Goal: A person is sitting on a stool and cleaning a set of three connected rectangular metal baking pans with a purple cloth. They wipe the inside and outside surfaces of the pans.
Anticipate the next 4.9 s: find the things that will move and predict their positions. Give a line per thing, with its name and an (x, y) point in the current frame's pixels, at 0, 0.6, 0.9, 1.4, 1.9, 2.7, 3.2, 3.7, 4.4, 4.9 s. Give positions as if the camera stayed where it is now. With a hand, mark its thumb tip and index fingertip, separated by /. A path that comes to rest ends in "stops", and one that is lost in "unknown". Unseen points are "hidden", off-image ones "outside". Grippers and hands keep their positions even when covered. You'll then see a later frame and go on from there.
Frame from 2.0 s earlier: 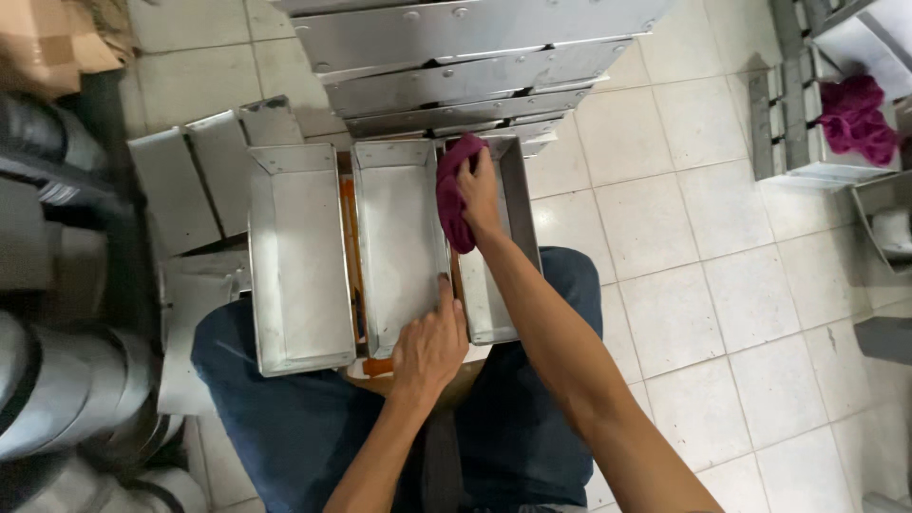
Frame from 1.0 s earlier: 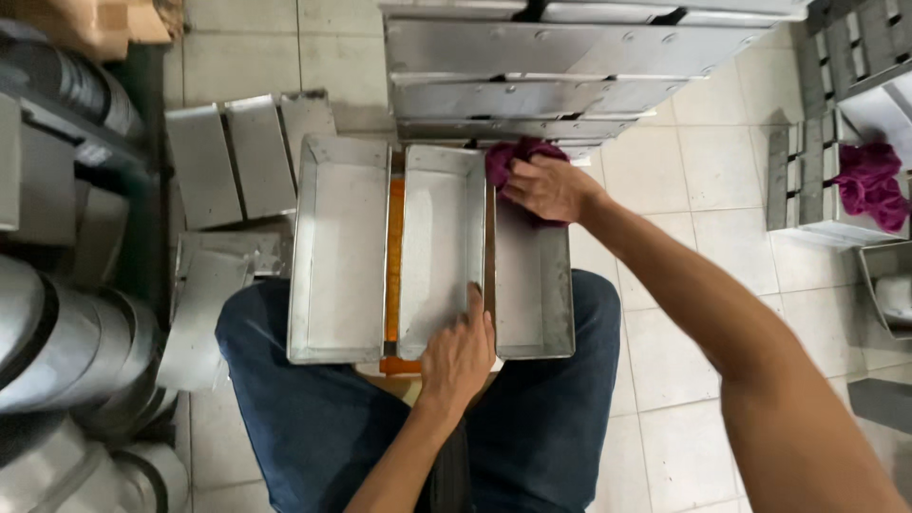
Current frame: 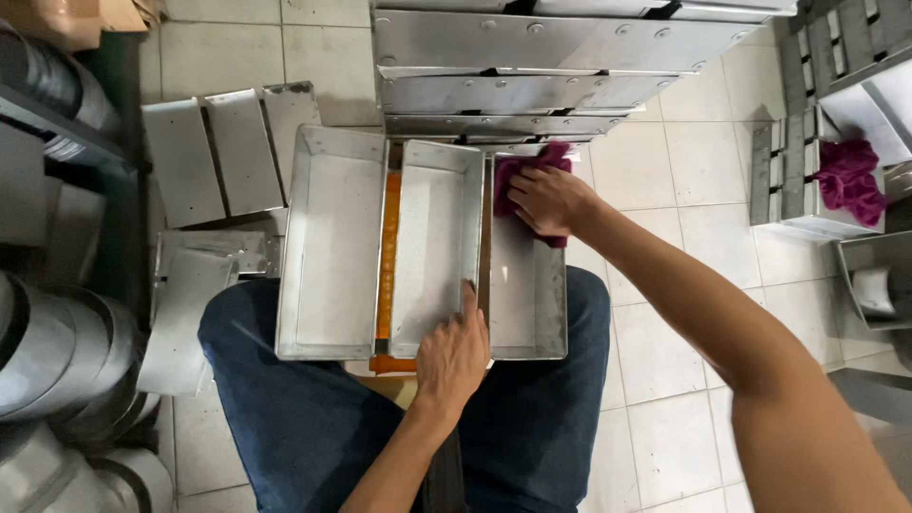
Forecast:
set of three connected metal loaf pans: (430, 248) (427, 251) (427, 247) (426, 252) (426, 246) (405, 265) (400, 251) (401, 248) (404, 249) (413, 254)
purple cleaning cloth: (530, 190) (533, 224) (531, 231) (529, 203) (526, 189) (425, 169) (347, 175) (354, 186) (356, 249) (337, 330)
left hand: (481, 324)/(468, 289) (479, 327)/(466, 291) (476, 325)/(463, 288) (476, 327)/(463, 292) (478, 326)/(465, 291) (268, 259)/(261, 236) (288, 256)/(295, 228) (290, 259)/(298, 234) (284, 256)/(295, 232) (285, 263)/(294, 236)
right hand: (515, 220)/(511, 203) (520, 280)/(522, 265) (518, 286)/(521, 268) (509, 260)/(510, 240) (501, 236)/(506, 215) (459, 136)/(444, 117) (342, 213)/(359, 197) (341, 210)/(348, 178) (336, 283)/(349, 246) (314, 347)/(344, 344)

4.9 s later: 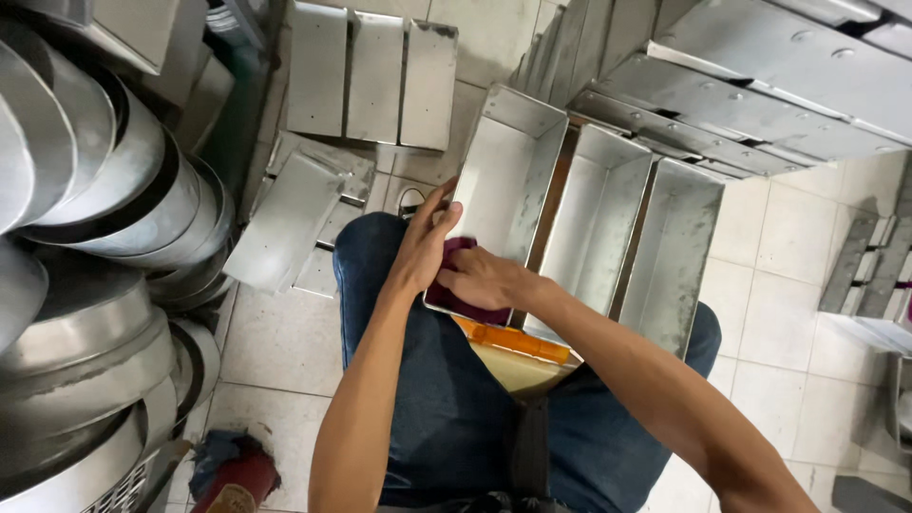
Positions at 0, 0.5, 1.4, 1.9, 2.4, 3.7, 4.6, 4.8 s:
purple cleaning cloth: (463, 282) (453, 282) (465, 194) (466, 197) (487, 111) (502, 130) (483, 281) (511, 151)
left hand: (465, 205)/(463, 181) (464, 202)/(461, 178) (457, 191)/(461, 166) (459, 190)/(463, 164) (464, 198)/(465, 168) (471, 220)/(465, 172) stops
right hand: (442, 291)/(461, 297) (442, 291)/(449, 293) (474, 198)/(473, 175) (460, 175)/(469, 179) (483, 128)/(487, 119) (499, 175)/(499, 155) (486, 316)/(490, 310) (511, 189)/(508, 155)

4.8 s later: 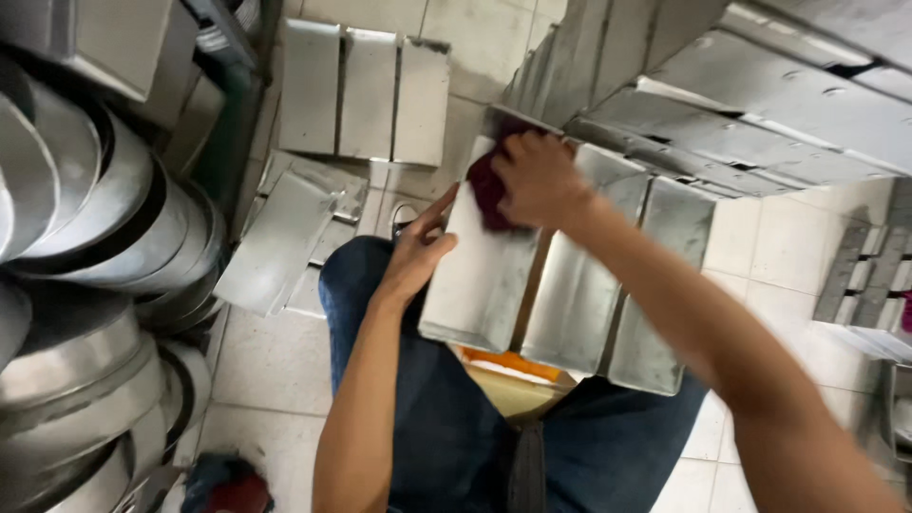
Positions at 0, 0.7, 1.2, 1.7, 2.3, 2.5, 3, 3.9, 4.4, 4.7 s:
purple cleaning cloth: (502, 174) (463, 297) (478, 281) (615, 146) (588, 184) (549, 263) (551, 333) (666, 206) (651, 265) (634, 332)
right hand: (503, 212)/(499, 178) (463, 330)/(472, 322) (473, 297)/(485, 298) (605, 177)/(620, 148) (549, 258)/(547, 248) (538, 331)/(531, 316) (584, 373)/(558, 374) (654, 232)/(645, 220) (634, 327)/(620, 305) (603, 394)/(595, 384)

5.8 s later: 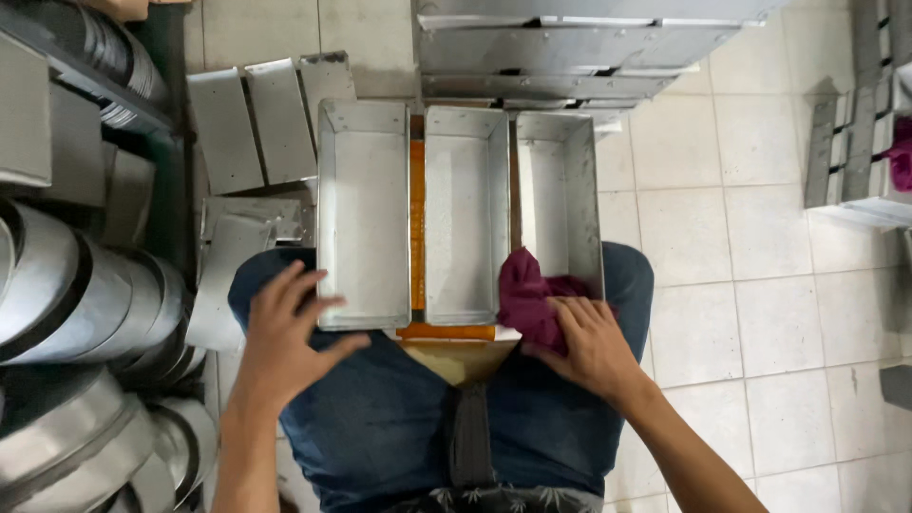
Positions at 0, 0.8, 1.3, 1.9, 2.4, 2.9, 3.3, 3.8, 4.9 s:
set of three connected metal loaf pans: (462, 218) (515, 273) (491, 232) (498, 230) (512, 228) (489, 248) (503, 231) (510, 236) (497, 236)
purple cleaning cloth: (539, 299) (697, 78) (647, 192) (344, 318) (420, 268) (554, 216) (401, 301) (373, 302) (612, 189)
left hand: (357, 344)/(341, 309) (296, 247)/(290, 283) (250, 204)/(288, 250) (289, 249)/(313, 235) (312, 232)/(347, 238) (273, 248)/(309, 255) (293, 254)/(329, 261) (311, 260)/(327, 264) (298, 229)/(312, 286)
right hand: (533, 355)/(550, 312) (694, 143)/(719, 134) (739, 208)/(752, 130) (319, 317)/(348, 301) (382, 273)/(413, 268) (558, 212)/(578, 213) (404, 312)/(428, 300) (356, 341)/(384, 320) (588, 193)/(605, 203)

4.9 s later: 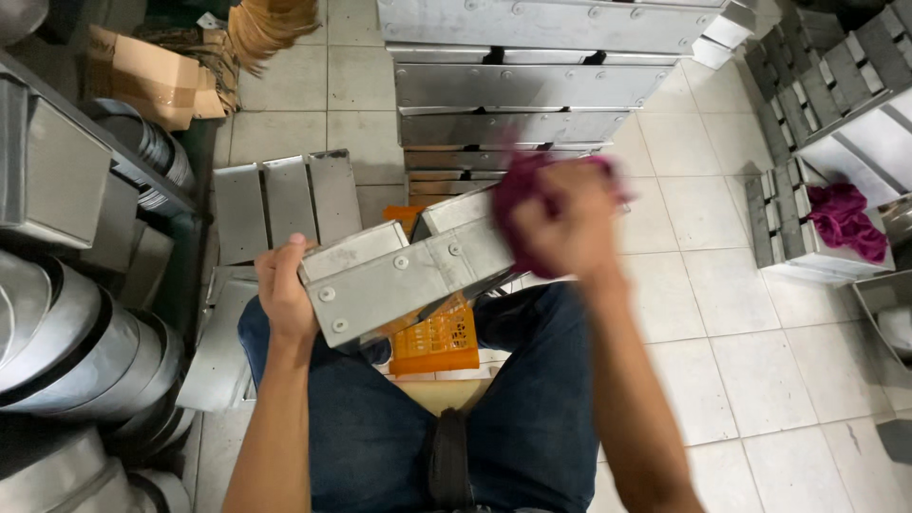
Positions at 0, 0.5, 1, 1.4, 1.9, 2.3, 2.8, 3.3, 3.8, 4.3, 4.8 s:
set of three connected metal loaf pans: (463, 254) (464, 259) (468, 252) (465, 256) (460, 259) (449, 262) (506, 229) (507, 263) (518, 262) (510, 250) (474, 251)
purple cleaning cloth: (542, 207) (572, 192) (396, 264) (560, 208) (573, 205) (617, 226) (666, 165) (520, 220) (484, 255) (610, 201) (483, 235)
left hand: (306, 246)/(314, 293) (303, 259)/(311, 300) (303, 254)/(312, 294) (315, 254)/(314, 297) (300, 260)/(300, 303) (253, 277)/(269, 267) (330, 242)/(338, 227) (356, 210)/(376, 239) (376, 215)/(382, 269) (353, 210)/(355, 251) (335, 205)/(353, 211)
right hand: (525, 211)/(538, 217) (568, 183)/(582, 186) (395, 272)/(412, 259) (560, 198)/(572, 204) (584, 190)/(585, 187) (619, 182)/(604, 171) (653, 134)/(628, 141) (529, 191)/(522, 151) (430, 251)/(447, 231) (589, 180)/(617, 172) (449, 237)/(467, 198)

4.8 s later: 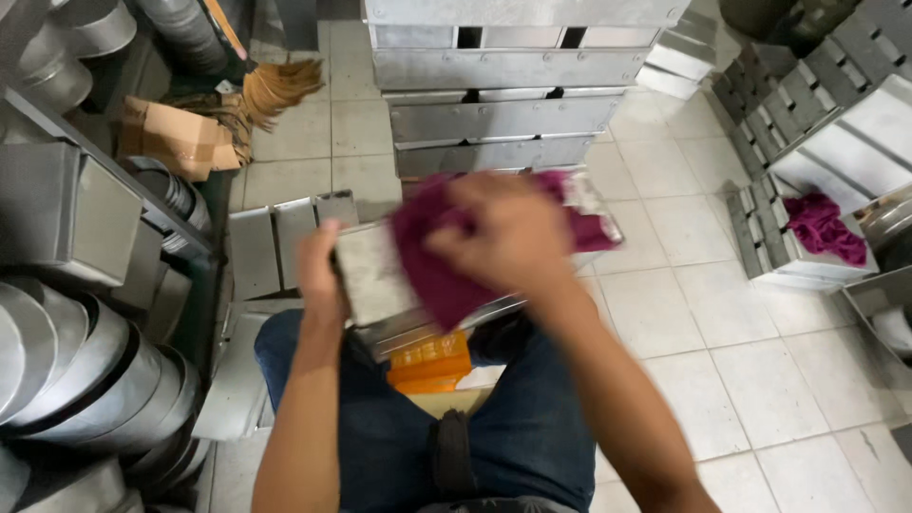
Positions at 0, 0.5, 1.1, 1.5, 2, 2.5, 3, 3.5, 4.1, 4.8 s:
set of three connected metal loaf pans: (470, 271) (475, 270) (496, 264) (478, 267) (421, 265) (468, 270) (469, 260) (472, 256) (481, 269) (477, 261)
purple cleaning cloth: (470, 242) (432, 256) (459, 255) (587, 217) (567, 215) (582, 211) (507, 216) (417, 262) (451, 269) (393, 284)
left hand: (345, 235)/(360, 241) (365, 250)/(370, 275) (379, 243)/(377, 285) (338, 241)/(330, 284) (245, 293)/(256, 321) (326, 284)/(340, 281) (324, 287)/(359, 285) (335, 286)/(347, 320) (345, 285)/(363, 318) (341, 296)/(358, 320)
right hand: (442, 245)/(455, 213) (370, 286)/(384, 255) (419, 277)/(431, 255) (575, 197)/(589, 182) (537, 189)/(537, 213) (507, 202)/(532, 218) (459, 200)/(486, 196) (361, 283)/(389, 264) (393, 272)/(407, 274) (322, 321)/(337, 307)

